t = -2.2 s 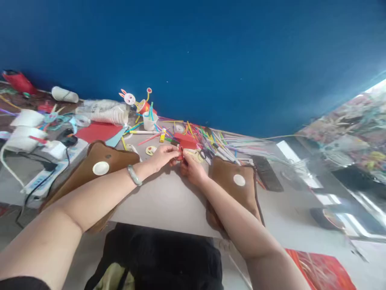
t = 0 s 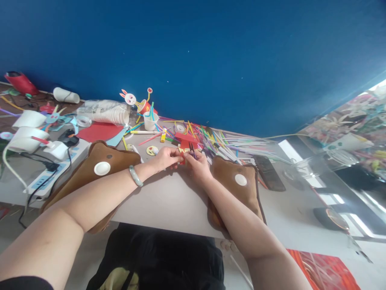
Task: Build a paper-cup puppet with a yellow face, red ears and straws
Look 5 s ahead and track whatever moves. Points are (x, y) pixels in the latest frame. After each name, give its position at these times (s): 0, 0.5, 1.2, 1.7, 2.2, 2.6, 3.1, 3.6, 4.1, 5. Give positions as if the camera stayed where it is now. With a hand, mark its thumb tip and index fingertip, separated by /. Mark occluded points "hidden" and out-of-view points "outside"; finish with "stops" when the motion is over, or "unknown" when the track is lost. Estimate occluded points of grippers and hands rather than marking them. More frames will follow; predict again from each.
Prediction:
left hand: (185, 159)/(181, 161) (188, 157)/(182, 161) (181, 152)/(179, 153) (181, 153)/(179, 154) (182, 153)/(180, 154) (181, 153)/(179, 156) (179, 156)/(179, 158) (182, 158)/(181, 158) stops

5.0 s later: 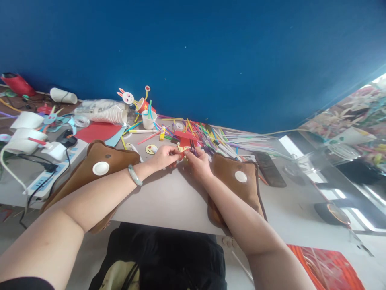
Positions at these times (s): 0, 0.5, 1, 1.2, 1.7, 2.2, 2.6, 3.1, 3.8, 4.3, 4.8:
left hand: (182, 157)/(180, 159) (181, 149)/(180, 156) (185, 158)/(181, 159) (185, 157)/(181, 158) (183, 154)/(181, 159) (182, 155)/(181, 157) (180, 148)/(179, 149) stops

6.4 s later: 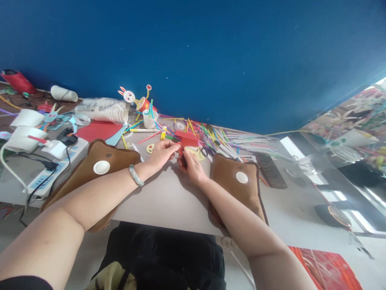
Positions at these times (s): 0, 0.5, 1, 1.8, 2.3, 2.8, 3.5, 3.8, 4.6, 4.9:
small dark scissors: (183, 157) (183, 157) (183, 157) (183, 157) (184, 157) (189, 147) (191, 148) stops
left hand: (180, 145)/(177, 151) (181, 145)/(177, 151) (181, 145)/(177, 151) (181, 145)/(177, 151) (181, 145)/(177, 151) (183, 146)/(180, 150) (182, 152)/(186, 151) (182, 157)/(186, 154) (182, 147)/(180, 149) (182, 149)/(179, 150)
right hand: (185, 147)/(180, 159) (185, 147)/(179, 159) (184, 147)/(180, 159) (183, 148)/(182, 159) (183, 148)/(183, 159) (185, 149)/(184, 156) (185, 153)/(184, 157) (185, 158)/(185, 161) (186, 151)/(184, 157) (183, 152)/(183, 156)

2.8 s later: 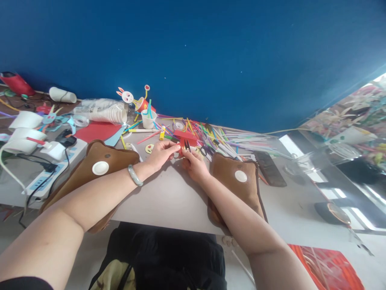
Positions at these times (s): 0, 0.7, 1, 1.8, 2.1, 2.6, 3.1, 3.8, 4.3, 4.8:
small dark scissors: (188, 147) (189, 148) (189, 149) (190, 146) (192, 148) (193, 147) (193, 147) (193, 148) (186, 153) (183, 156)
left hand: (182, 145)/(179, 150) (181, 151)/(184, 150) (181, 156)/(185, 154) (181, 147)/(179, 149) (181, 148)/(178, 150) (183, 148)/(180, 150) (183, 147)/(180, 151) stops
right hand: (183, 148)/(183, 156) (183, 152)/(183, 157) (184, 157)/(184, 160) (185, 150)/(183, 157) (182, 151)/(182, 156) (183, 150)/(183, 155) (183, 150)/(183, 154) (182, 151)/(182, 155) (190, 144)/(180, 158) (186, 146)/(179, 160)

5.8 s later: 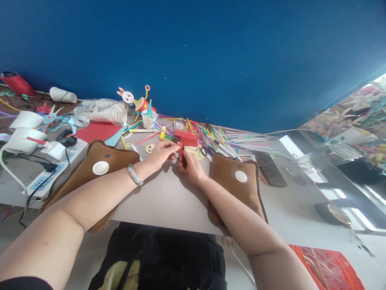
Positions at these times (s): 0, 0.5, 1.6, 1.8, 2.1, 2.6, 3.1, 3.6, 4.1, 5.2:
small dark scissors: (183, 156) (183, 156) (193, 149) (194, 149) (191, 156) (197, 152) (194, 148) (193, 148) (192, 149) (182, 155)
left hand: (183, 146)/(178, 150) (182, 146)/(178, 150) (182, 146)/(179, 148) (182, 144)/(179, 147) (181, 146)/(180, 154) (182, 149)/(180, 154) (182, 149)/(181, 156) (183, 154)/(181, 155) (181, 149)/(179, 152) (182, 146)/(179, 150)
right hand: (185, 146)/(181, 160) (185, 146)/(181, 160) (181, 151)/(182, 150) (184, 151)/(185, 152) (185, 154)/(183, 154) (190, 149)/(188, 147) (185, 150)/(185, 152) (184, 151)/(185, 156) (194, 143)/(185, 153) (184, 148)/(183, 158)

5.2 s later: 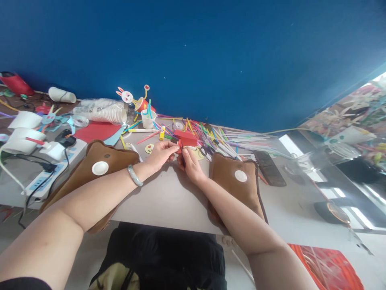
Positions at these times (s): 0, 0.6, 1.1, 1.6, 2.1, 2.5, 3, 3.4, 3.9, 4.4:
small dark scissors: (182, 155) (190, 146) (195, 146) (195, 147) (191, 150) (183, 156) stops
right hand: (184, 148)/(182, 158) (184, 148)/(184, 152) (185, 148)/(185, 150) (184, 148)/(185, 151) (195, 141)/(185, 153) (185, 147)/(180, 159) stops

